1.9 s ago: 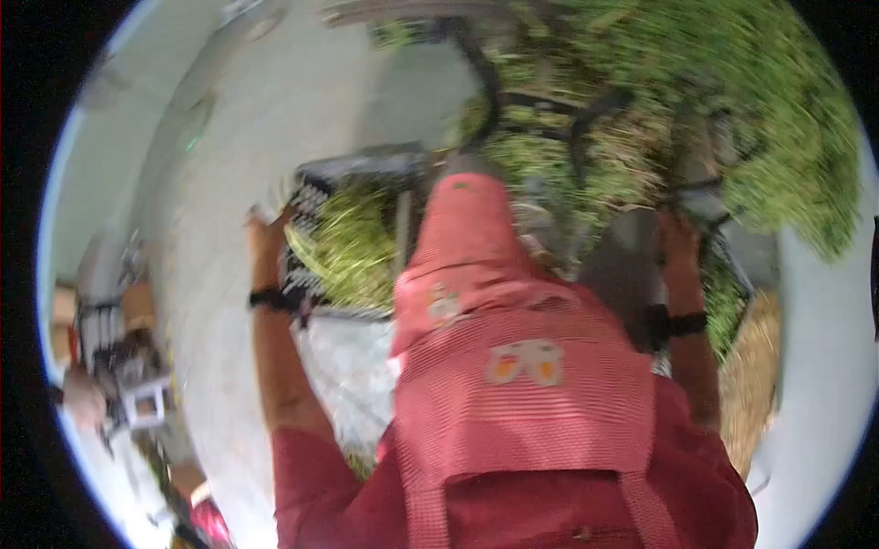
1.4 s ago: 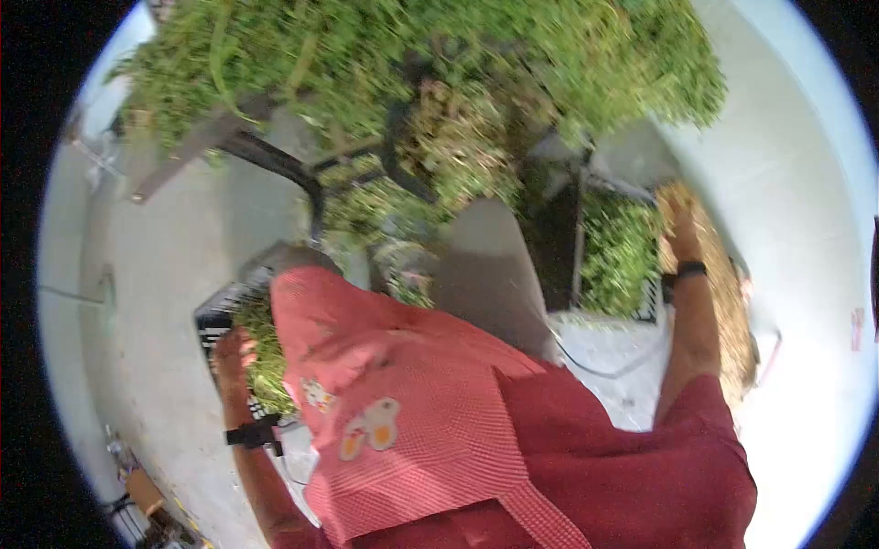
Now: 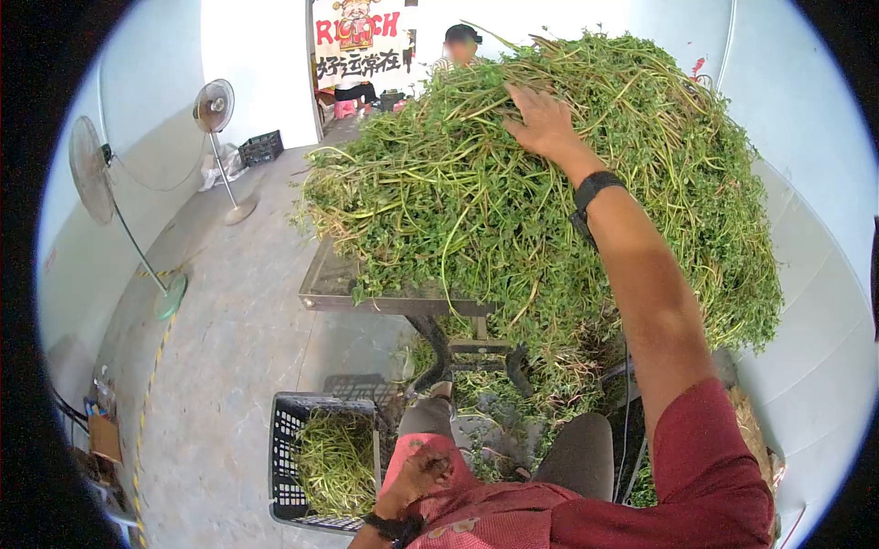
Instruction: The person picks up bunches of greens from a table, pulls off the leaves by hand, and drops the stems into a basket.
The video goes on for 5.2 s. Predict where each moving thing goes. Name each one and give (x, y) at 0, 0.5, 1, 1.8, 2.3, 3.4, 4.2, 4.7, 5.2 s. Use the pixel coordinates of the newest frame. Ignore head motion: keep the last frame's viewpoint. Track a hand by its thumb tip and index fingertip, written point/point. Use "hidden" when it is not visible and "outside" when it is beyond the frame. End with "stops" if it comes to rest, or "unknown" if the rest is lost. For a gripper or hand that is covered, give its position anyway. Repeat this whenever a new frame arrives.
bunch of leafy green stems: hidden hidden (651, 183) (575, 302) (520, 382) (518, 463) (528, 475) (527, 476) (533, 470)
left hand: (446, 467)/(449, 464) (448, 464)/(453, 459) (446, 461)/(452, 460) (581, 350)/(564, 297) (520, 371)/(523, 371) (520, 472)/(507, 459) (510, 457)/(519, 441) (503, 449)/(496, 441) (525, 460)/(526, 457)
right hand: (507, 121)/(514, 84) (575, 140)/(585, 118) (650, 164)/(658, 168) (567, 279)/(564, 261) (539, 255)/(541, 214) (508, 434)/(499, 426) (534, 437)/(522, 438) (532, 448)/(523, 445) (543, 435)/(529, 433)

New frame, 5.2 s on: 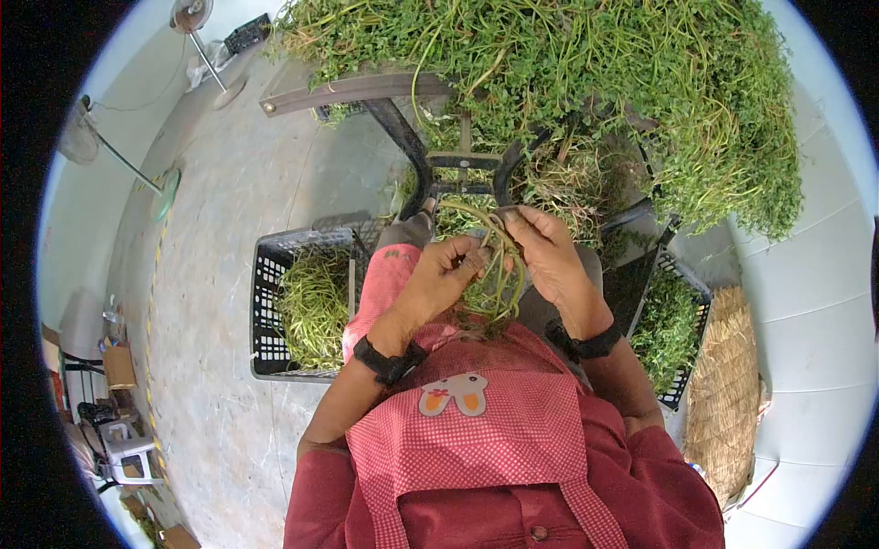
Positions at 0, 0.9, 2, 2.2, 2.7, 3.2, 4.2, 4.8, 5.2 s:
bunch of leafy green stems: (496, 272) (493, 276) (502, 276) (495, 287) (498, 270) (501, 272) (451, 290) (444, 284) (449, 273)
left hand: (486, 255)/(491, 258) (497, 252)/(499, 244) (512, 264)/(508, 274) (489, 251)/(486, 262) (509, 275)/(502, 275) (508, 275)/(507, 284) (438, 239)/(443, 247) (395, 224)/(418, 233) (404, 219)/(429, 232)
right hand: (507, 217)/(492, 219) (490, 231)/(484, 230) (515, 205)/(513, 212) (515, 206)/(515, 213) (555, 182)/(546, 187) (578, 180)/(568, 185) (539, 200)/(529, 201) (493, 213)/(483, 212) (489, 257)/(487, 242)

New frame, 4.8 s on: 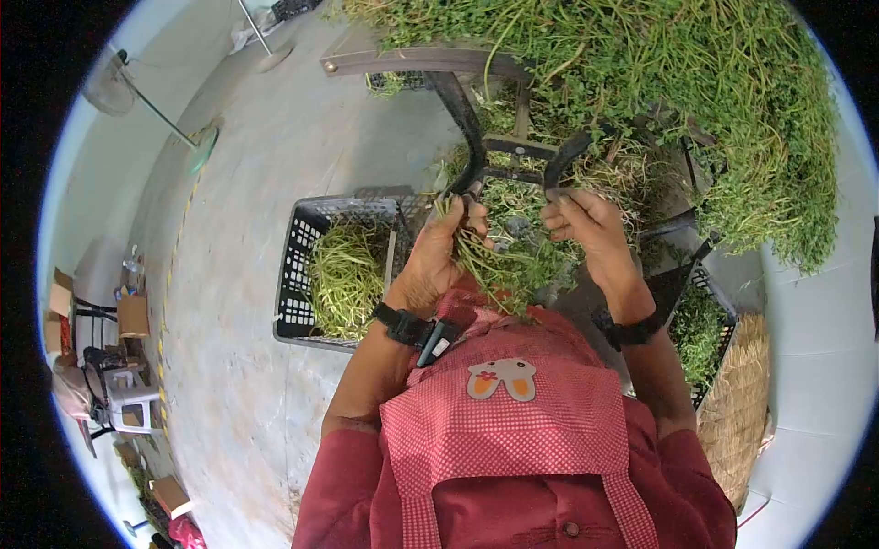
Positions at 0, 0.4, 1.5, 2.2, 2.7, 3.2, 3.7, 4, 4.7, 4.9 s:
bunch of leafy green stems: (497, 266) (508, 255) (520, 259) (529, 264) (527, 237) (516, 240) (524, 259) stops
left hand: (455, 198)/(478, 211) (467, 195)/(491, 211) (467, 192)/(488, 219) (501, 202)/(532, 217) (474, 167)/(511, 180) (478, 181)/(513, 195) (488, 185)/(507, 214) (482, 181)/(499, 210) (492, 190)/(509, 215) (498, 188)/(515, 217)
right hand: (559, 202)/(546, 199) (552, 244)/(551, 230) (641, 223)/(628, 200) (575, 217)/(571, 216) (558, 258)/(565, 253) (536, 269)/(544, 259) (561, 260)/(563, 248) (558, 262)/(559, 256) (580, 243)/(578, 233) (546, 264)/(546, 248)

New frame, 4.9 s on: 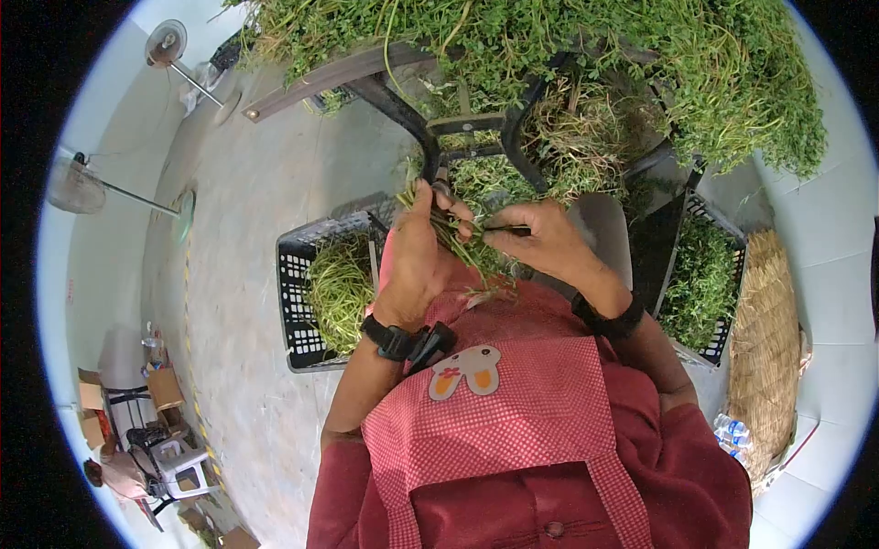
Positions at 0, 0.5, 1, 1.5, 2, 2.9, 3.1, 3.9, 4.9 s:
bunch of leafy green stems: (464, 244) (464, 249) (451, 240) (465, 253) (470, 261) (474, 259) (473, 258) (461, 254) (458, 246)
left hand: (417, 181)/(442, 204) (405, 183)/(429, 203) (402, 186)/(426, 201) (395, 183)/(415, 205) (401, 177)/(412, 232) (388, 177)/(404, 227) (386, 178)/(403, 226) (388, 181)/(398, 222) (390, 184)/(409, 210)
right hand: (490, 242)/(490, 224) (538, 185)/(539, 181) (476, 260)/(485, 253) (578, 170)/(568, 175) (490, 255)/(485, 238) (505, 241)/(505, 241) (507, 239)/(505, 242) (490, 262)/(488, 248) (674, 208)/(691, 183)

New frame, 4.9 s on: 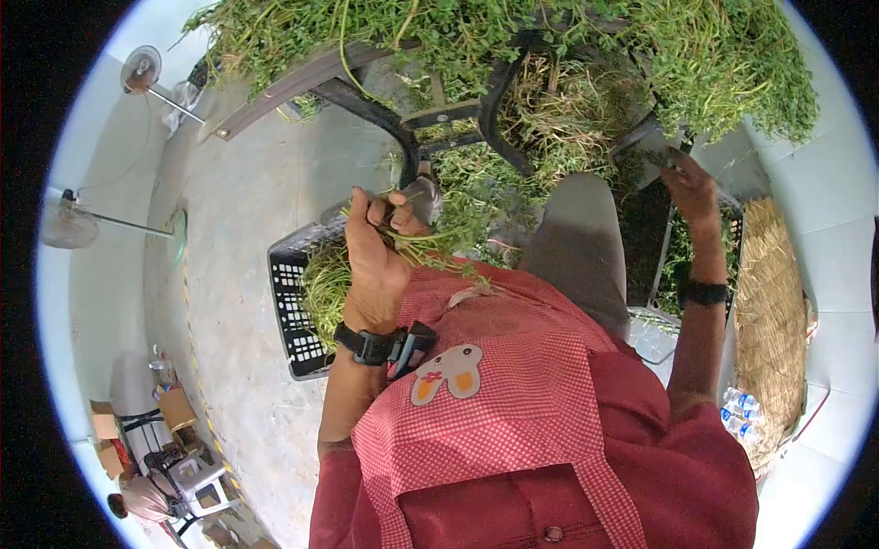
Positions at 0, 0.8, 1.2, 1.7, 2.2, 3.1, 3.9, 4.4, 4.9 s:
bunch of leafy green stems: (429, 244) (437, 219) (424, 240) (425, 235) (437, 229) (425, 235) (437, 235) (431, 241) (424, 238)
left hand: (353, 189)/(373, 214) (382, 183)/(406, 203) (364, 193)/(389, 215) (371, 189)/(395, 209) (388, 190)/(413, 205) (375, 190)/(405, 207) (385, 189)/(419, 210) (379, 183)/(411, 210) (377, 193)/(396, 206)
right hand: (660, 182)/(676, 154) (455, 213)/(445, 218) (457, 241)/(455, 221) (456, 241)/(448, 217) (468, 216)/(479, 207) (454, 242)/(452, 240) (462, 250)/(469, 243) (514, 205)/(515, 202) (497, 198)/(486, 187)

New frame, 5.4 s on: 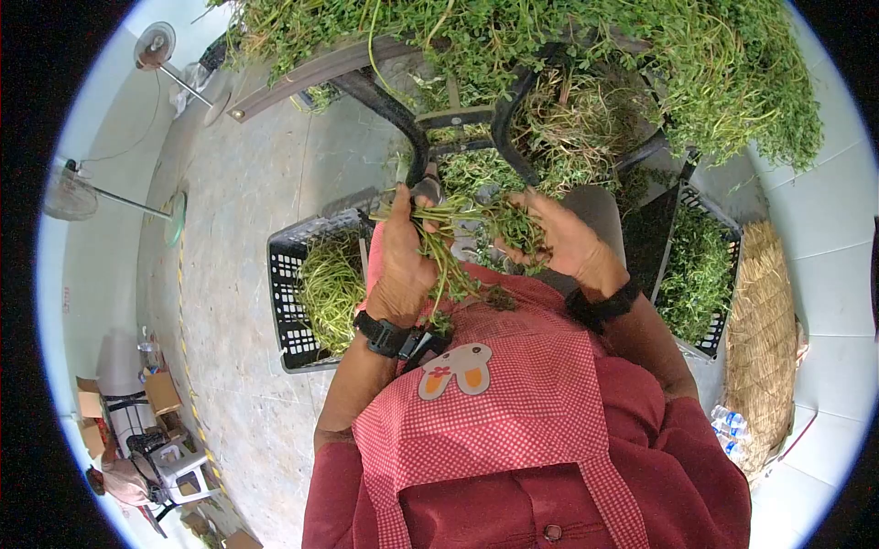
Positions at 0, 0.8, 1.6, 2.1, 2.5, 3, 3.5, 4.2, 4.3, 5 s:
bunch of leafy green stems: (445, 231) (425, 239) (435, 215) (445, 224) (435, 224) (435, 213) (457, 238) (428, 215) (426, 225) (424, 226)
left hand: (401, 188)/(418, 202) (388, 192)/(405, 207) (401, 182)/(425, 191) (424, 182)/(446, 198) (408, 177)/(428, 204) (435, 185)/(442, 209) (429, 181)/(451, 215) (336, 183)/(365, 208) (339, 181)/(369, 207) (356, 177)/(396, 205)
right hand: (523, 191)/(497, 203) (616, 198)/(608, 199) (475, 243)/(490, 223) (471, 240)/(482, 242) (700, 164)/(660, 145) (454, 225)/(460, 221) (452, 232)/(466, 263) (505, 220)/(493, 218) (511, 195)/(498, 187) (464, 240)/(460, 216)

